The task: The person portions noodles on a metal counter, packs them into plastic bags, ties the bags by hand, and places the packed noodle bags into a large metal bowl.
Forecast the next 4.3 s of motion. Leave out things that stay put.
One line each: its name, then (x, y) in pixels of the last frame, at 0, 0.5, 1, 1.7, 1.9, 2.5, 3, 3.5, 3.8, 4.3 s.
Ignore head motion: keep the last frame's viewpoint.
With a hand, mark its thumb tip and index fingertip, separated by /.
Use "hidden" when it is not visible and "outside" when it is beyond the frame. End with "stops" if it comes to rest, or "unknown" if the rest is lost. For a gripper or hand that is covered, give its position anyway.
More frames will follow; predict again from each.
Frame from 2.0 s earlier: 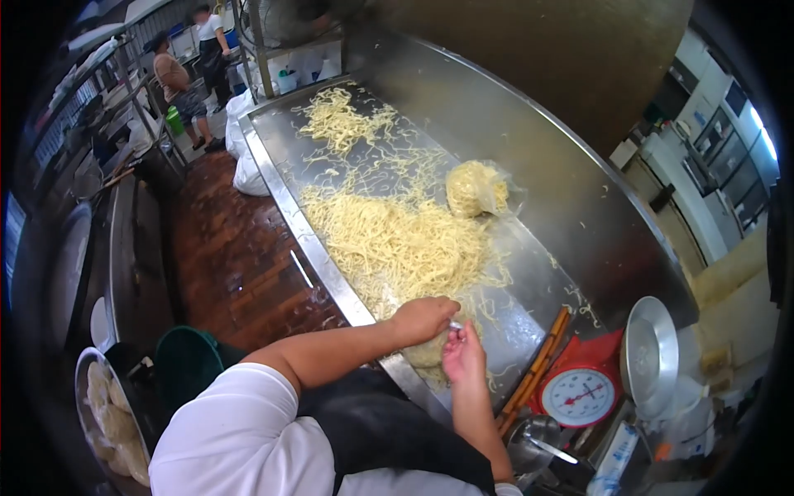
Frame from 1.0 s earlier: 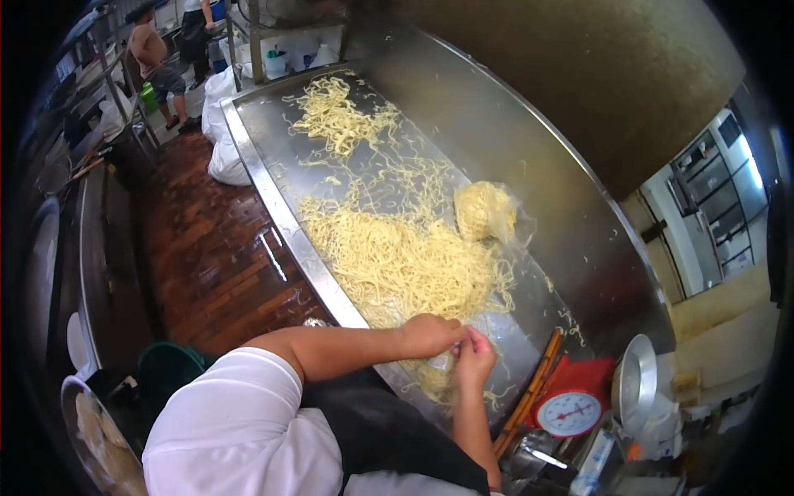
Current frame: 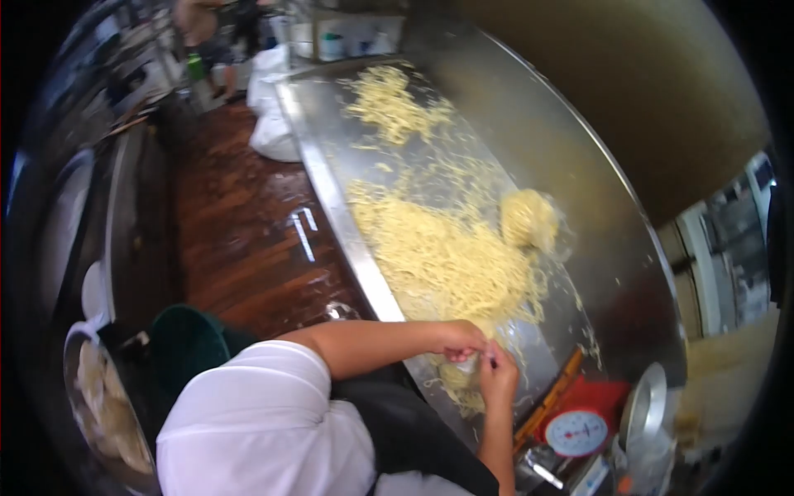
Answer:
clear bag of noodles: (460, 376) (466, 364) (340, 393) (111, 414) (111, 414) hidden hidden hidden hidden hidden
clear bag of noodles: (530, 219) (530, 219) (530, 219) (530, 219) (530, 219) (530, 219) (530, 219) (559, 226) (645, 285) (693, 385)
left hand: (490, 351)/(478, 354) (493, 361)/(489, 354) (310, 413)/(303, 410) (95, 377)/(92, 363) (154, 356)/(150, 335) (392, 360)/(393, 333) (427, 288)/(429, 274) (432, 278)/(434, 267) (444, 323)/(448, 310) (473, 376)/(477, 359)
right hand: (487, 355)/(492, 344) (499, 360)/(496, 367) (373, 386)/(373, 389) (234, 415)/(238, 410) (288, 419)/(294, 412) (499, 360)/(495, 354) (555, 249)/(535, 258) (599, 212)/(603, 207) (715, 267)/(721, 268) unknown

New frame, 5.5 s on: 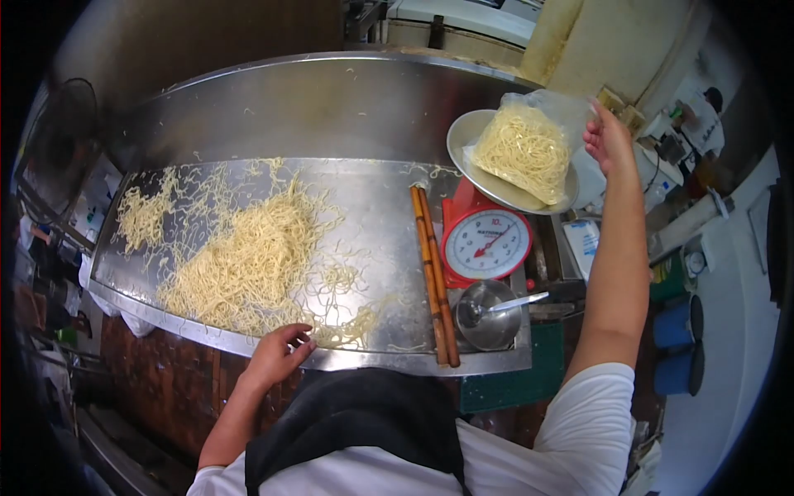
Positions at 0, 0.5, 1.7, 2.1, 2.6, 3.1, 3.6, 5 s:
clear bag of noodles: (524, 149) (524, 147) (296, 315) (301, 313) (296, 317) (305, 331) (312, 329) (315, 316)
left hand: (312, 347)/(307, 330) (309, 350)/(304, 335) (273, 293)/(283, 303) (291, 311)/(277, 286) (295, 271)/(296, 271) (305, 303)/(295, 282) (312, 292)/(306, 276) (305, 295)/(308, 285)
right hand: (597, 102)/(587, 112) (573, 97)/(576, 111) (325, 324)/(325, 287) (316, 295)/(315, 286) (297, 285)/(294, 272) (298, 256)/(294, 272) (320, 314)/(331, 308) (311, 288)/(308, 276)

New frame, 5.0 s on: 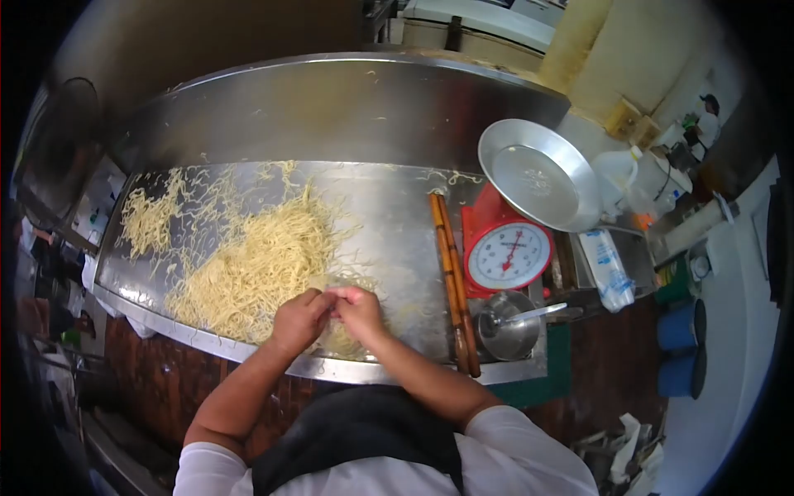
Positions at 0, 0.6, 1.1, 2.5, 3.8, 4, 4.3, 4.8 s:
clear bag of noodles: (337, 330) (341, 334) (343, 337) (330, 333) outside outside outside outside
white and blue pack of plastic bags: (607, 268) (607, 268) (607, 268) (607, 268) hidden hidden (180, 378) (180, 454)
left hand: (328, 310)/(332, 300) (315, 324)/(312, 324) (312, 320)/(316, 325) (290, 303)/(289, 325) unknown
right hand: (332, 300)/(328, 288) (321, 319)/(319, 315) (320, 322)/(320, 317) (445, 343)/(444, 342) (302, 419)/(304, 413) (252, 439)/(253, 436) (189, 436)/(195, 446) (165, 462)/(168, 467)

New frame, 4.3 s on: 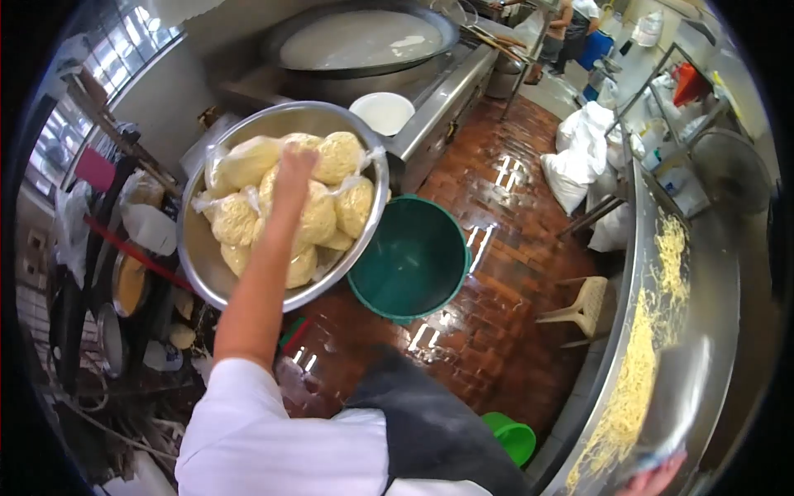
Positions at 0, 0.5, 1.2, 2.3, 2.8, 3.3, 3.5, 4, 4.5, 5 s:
white and blue pack of plastic bags: (672, 403) (599, 288) (653, 209) (647, 186) (644, 187) (648, 183) (648, 182) (647, 185) (646, 186) (643, 192)
left hand: (318, 156)/(313, 154) (587, 331)/(589, 274) (642, 224)/(650, 201) (640, 184)/(628, 178) (632, 183)/(632, 186) (640, 182)/(638, 180) (638, 185)/(635, 178) (637, 184)/(636, 181) (635, 185)/(632, 180) (632, 187)/(630, 171)
right hand: (675, 437)/(668, 432) (626, 311)/(616, 305) (652, 225)/(656, 222) (639, 190)/(645, 190) (639, 189)/(642, 190) (644, 183)/(644, 186) (649, 180)/(649, 183) (645, 185)/(645, 188) (645, 186)/(645, 189) (657, 180)/(656, 182)

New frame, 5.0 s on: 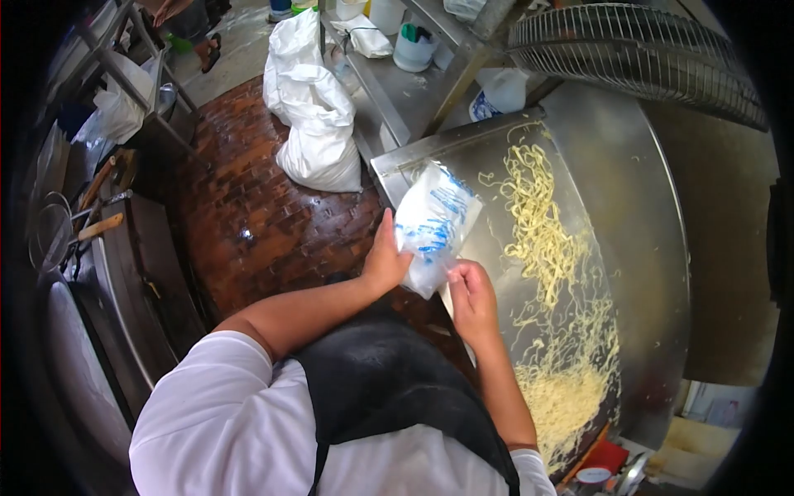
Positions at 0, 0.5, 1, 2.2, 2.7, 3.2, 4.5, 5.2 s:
white and blue pack of plastic bags: (434, 223) (434, 220) (399, 210) outside stops
empty clear plastic bag: (431, 275) (467, 324) (490, 330) (461, 174) (494, 185) (518, 373) (536, 404) (551, 437)
left hand: (409, 252)/(384, 212) (404, 247)/(396, 229) (366, 216)/(376, 191) outside (457, 80)/(488, 120) (557, 322)/(556, 333) (568, 375)/(562, 382) (593, 363)/(576, 394)
right hand: (456, 275)/(455, 275) (585, 294)/(575, 303) (622, 326)/(612, 333) (588, 212)/(566, 201) (583, 238)/(550, 227) (558, 422)/(551, 419) (581, 403)/(608, 402) (574, 378)/(593, 369)

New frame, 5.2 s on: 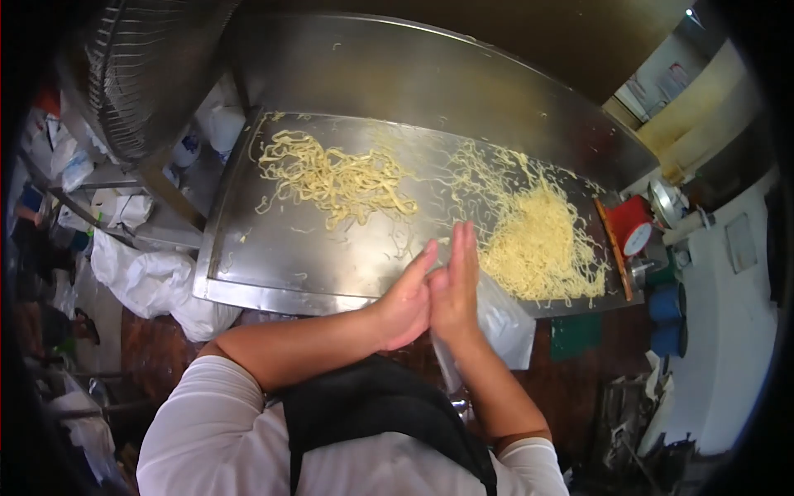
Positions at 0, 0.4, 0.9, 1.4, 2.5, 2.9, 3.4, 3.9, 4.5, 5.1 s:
empty clear plastic bag: (494, 325) (485, 312) (368, 296) (256, 213) (291, 303) (259, 323) (261, 316) stops
small pile of thick noodles: (335, 177) (335, 177) (335, 177) (335, 177) (335, 177) (319, 174) (305, 207) (305, 207) (297, 222) (329, 236)
left hand: (427, 245)/(475, 266) (428, 264)/(449, 267) (332, 278)/(332, 271) (218, 223)/(222, 214) (233, 269)/(239, 277) (217, 302)/(226, 303) (227, 297)/(236, 299) (236, 288)/(242, 297) stops
right hand: (445, 265)/(469, 227) (436, 240)/(436, 223) (406, 233)/(405, 265) (403, 224)/(411, 215) (475, 166)/(480, 162) (335, 166)/(347, 152) (374, 134)/(388, 126) (351, 129)/(358, 123) (257, 135)/(262, 121) (303, 176)/(307, 183)

